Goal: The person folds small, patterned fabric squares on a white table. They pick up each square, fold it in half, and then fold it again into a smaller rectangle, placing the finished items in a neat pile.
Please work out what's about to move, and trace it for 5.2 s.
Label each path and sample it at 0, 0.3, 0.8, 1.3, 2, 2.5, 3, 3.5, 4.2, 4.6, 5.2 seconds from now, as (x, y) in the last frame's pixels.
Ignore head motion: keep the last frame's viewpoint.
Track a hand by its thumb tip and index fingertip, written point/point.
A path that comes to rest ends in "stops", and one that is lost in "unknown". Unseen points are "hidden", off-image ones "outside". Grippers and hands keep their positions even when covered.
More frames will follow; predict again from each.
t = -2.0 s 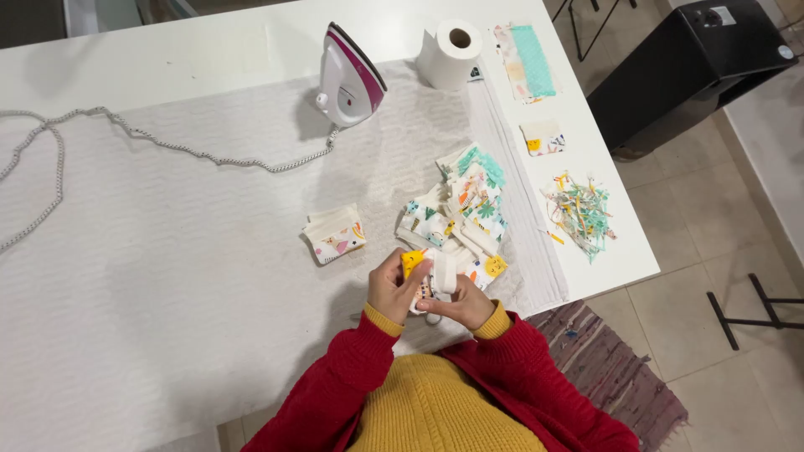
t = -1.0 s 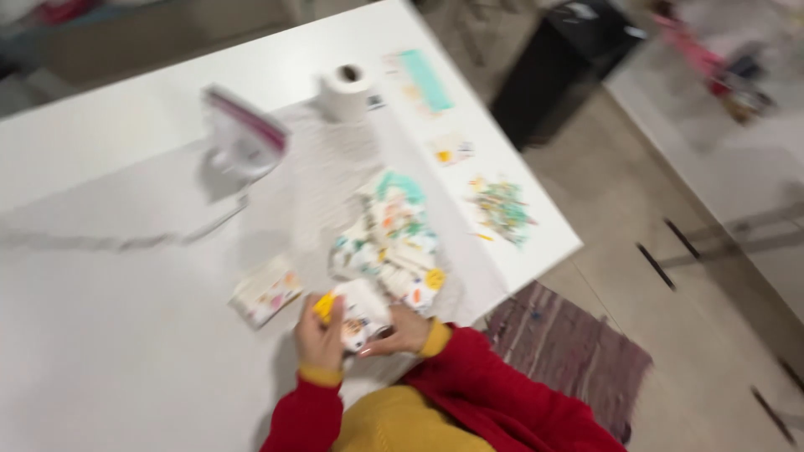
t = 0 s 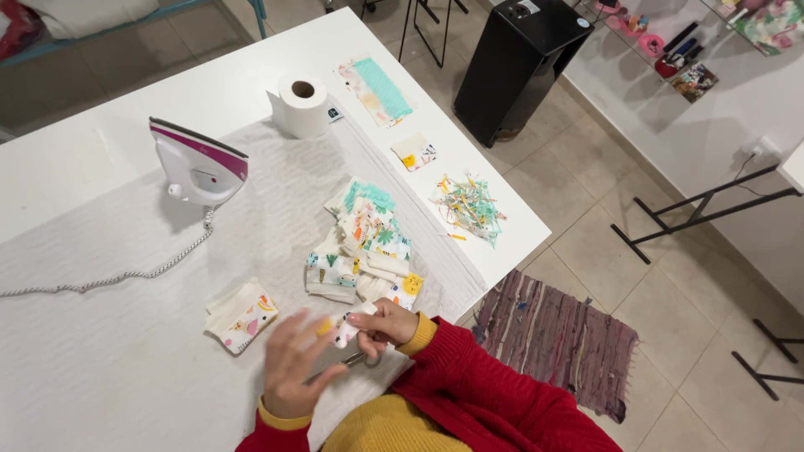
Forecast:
small patterned fabric pouch: (348, 326) (342, 330) (350, 336) (352, 338) (239, 365) (199, 344) (206, 347) stops
stack of folded patterned fabric pouches: (241, 318) (241, 318) (241, 318) (241, 318) (244, 312) (247, 303) (247, 308) (207, 353) (207, 347) (218, 340) (209, 342)
left hand: (340, 345)/(316, 320) (334, 344)/(330, 331) (331, 332)/(333, 320) (347, 326)/(334, 309) (205, 368)/(206, 371) (235, 341)/(210, 320) (213, 377)/(238, 355) (168, 356)/(198, 330) (194, 344)/(213, 335) (201, 345)/(212, 338) (170, 349)/(205, 332)
right hand: (354, 318)/(366, 348) (350, 343)/(354, 350) (356, 315)/(352, 311) (355, 313)/(354, 301) (280, 322)/(271, 311) (265, 320)/(246, 314) (239, 402)/(221, 390) (272, 325)/(248, 312) (208, 368)/(185, 356) (258, 336)/(237, 322) (213, 343)/(192, 342)

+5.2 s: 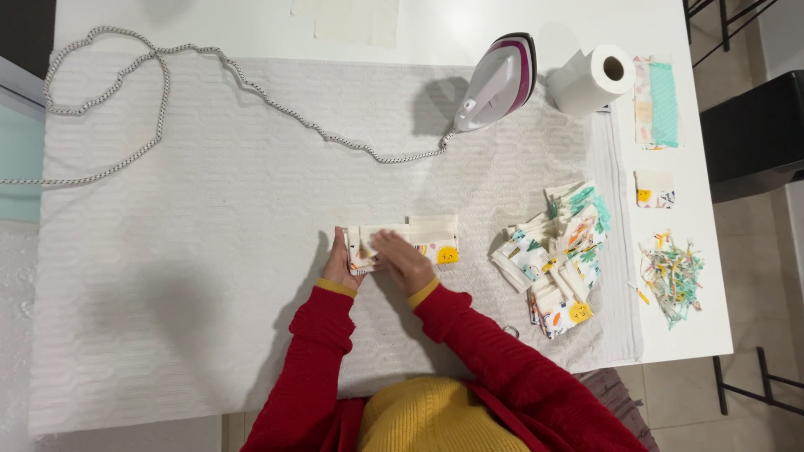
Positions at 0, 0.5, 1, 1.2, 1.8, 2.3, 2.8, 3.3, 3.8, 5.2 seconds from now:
stack of folded patterned fabric pouches: (374, 247) (379, 248) (381, 248) (381, 248) (383, 248) (403, 265) (420, 281) (416, 289) (417, 283) (412, 292)
left hand: (338, 229)/(364, 232) (363, 242)/(366, 243) (350, 236)/(367, 236) (367, 243)/(369, 245) (363, 242)/(369, 238) (380, 258)/(384, 254) (403, 277)/(409, 269) (386, 272)/(397, 269) (378, 264)/(395, 281) (380, 268)/(400, 273)
right hand: (382, 252)/(372, 241) (431, 262)/(423, 241) (375, 274)/(374, 246) (423, 259)/(417, 234) (395, 254)/(386, 240) (414, 263)/(432, 226) (427, 272)/(434, 244) (420, 282)/(420, 270) (432, 281)/(430, 273) (408, 279)/(408, 265)

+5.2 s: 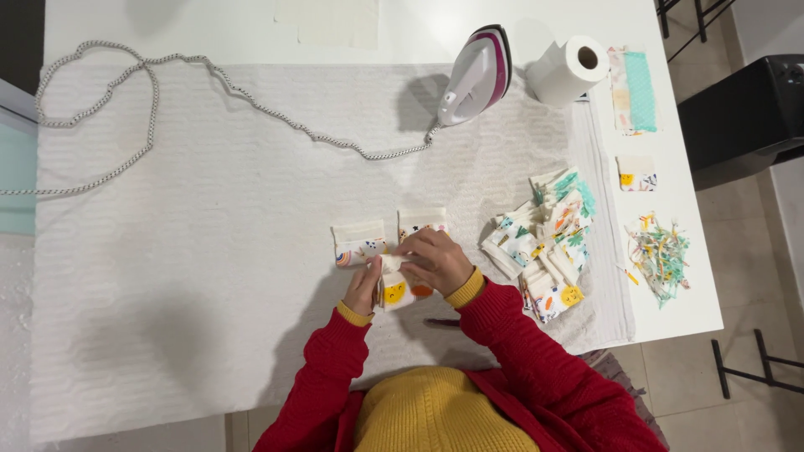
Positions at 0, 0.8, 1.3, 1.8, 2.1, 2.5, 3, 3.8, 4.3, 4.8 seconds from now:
stack of folded patterned fabric pouches: (404, 281) (401, 290) (369, 240) (376, 237) (403, 240) (423, 227) (432, 229) (442, 231) stops
fabric pouch with peach print: (554, 299) (554, 299) (554, 299) (554, 299) (554, 299) (554, 299) (567, 300) (564, 310) (570, 306) (552, 274)
left hand: (373, 261)/(393, 266) (371, 267)/(396, 272) (361, 227)/(341, 225) (370, 236)/(353, 231) (393, 231)/(380, 219) (430, 234)/(438, 210) (467, 254)/(456, 214) (541, 307)/(559, 303) (546, 296)/(545, 286) (517, 273)/(514, 268)
right hand: (399, 267)/(399, 253) (396, 278)/(394, 264) (376, 232)/(385, 215) (377, 241)/(393, 205) (421, 236)/(420, 224) (435, 219)/(438, 217) (534, 293)/(556, 286) (565, 319)/(564, 309) (609, 291)/(611, 283) (591, 297)/(599, 293)

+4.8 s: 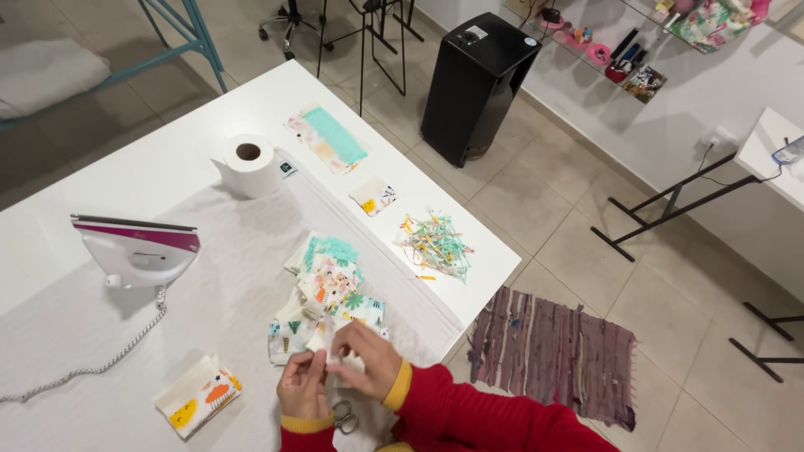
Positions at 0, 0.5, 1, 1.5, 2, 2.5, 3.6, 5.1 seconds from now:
fabric pouch with peach print: (327, 348) (311, 381) (266, 423) (273, 434) (305, 419) (311, 404) (303, 416) (317, 425)
left hand: (318, 357)/(314, 355) (296, 388)/(295, 378) (269, 415)/(249, 396) (274, 415)/(256, 424) (302, 440)/(305, 420) (295, 425)/(308, 408) (277, 430)/(294, 417) (295, 442)/(318, 411)
right hand: (330, 368)/(340, 355) (307, 395)/(311, 376) (286, 430)/(274, 423) (283, 434)/(279, 426) (301, 394)/(294, 380) (310, 393)/(301, 382) (317, 402)/(304, 394) (315, 384)/(299, 396)

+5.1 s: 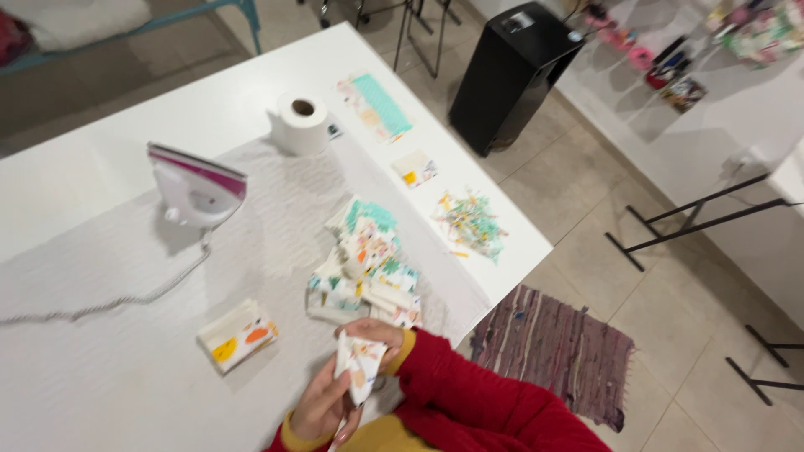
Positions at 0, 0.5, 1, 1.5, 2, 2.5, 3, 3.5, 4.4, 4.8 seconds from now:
fabric pouch with peach print: (359, 364) (359, 365) (352, 378) (322, 353) (318, 362) (313, 353) (323, 362) (287, 371) (282, 377) (278, 366)
left hand: (341, 375)/(361, 351) (333, 360)/(344, 350) (325, 357)/(334, 359) (318, 353)/(319, 342) (323, 355)/(315, 348) (288, 353)/(285, 345) (304, 349)/(308, 348) (259, 367)/(267, 368) (322, 359)/(304, 332) (341, 360)/(319, 324)
right hand: (355, 329)/(339, 338) (381, 339)/(348, 354) (369, 332)/(364, 357) (346, 349)/(341, 345) (342, 339)/(340, 334) (343, 337)/(337, 304) (337, 321)/(332, 328) (293, 334)/(297, 332) (382, 307)/(377, 298) (412, 335)/(413, 324)

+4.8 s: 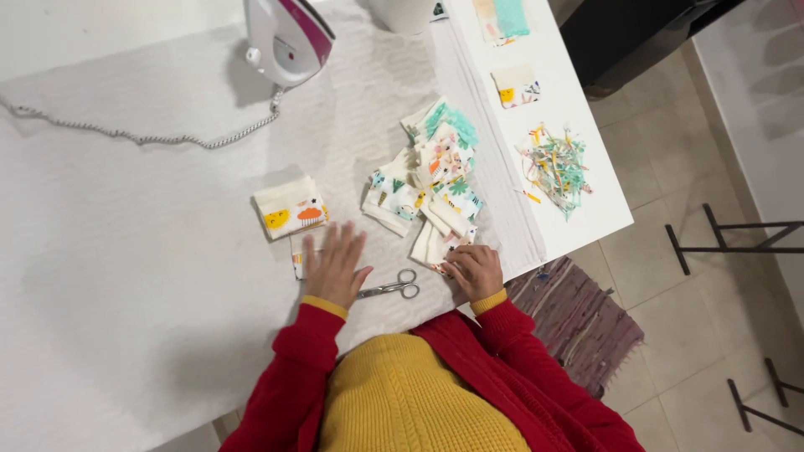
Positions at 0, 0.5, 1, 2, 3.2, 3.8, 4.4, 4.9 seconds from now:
fabric pouch with yellow sun and orange cloud: (446, 251) (439, 277) (415, 250) (390, 266) (395, 276) (417, 274) (395, 296) (346, 327)
left hand: (372, 270)/(360, 229) (420, 268)/(425, 260) (400, 257)/(403, 248) (385, 256)/(374, 242) (371, 273)/(389, 272) (375, 273)/(396, 267) (351, 292)/(375, 299) (321, 309)/(321, 299)
right hand: (446, 267)/(451, 258) (459, 256)/(458, 250) (424, 251)/(432, 246) (398, 273)/(400, 259) (416, 271)/(403, 263) (447, 257)/(413, 271) (400, 255)/(388, 260) (362, 299)/(362, 306)

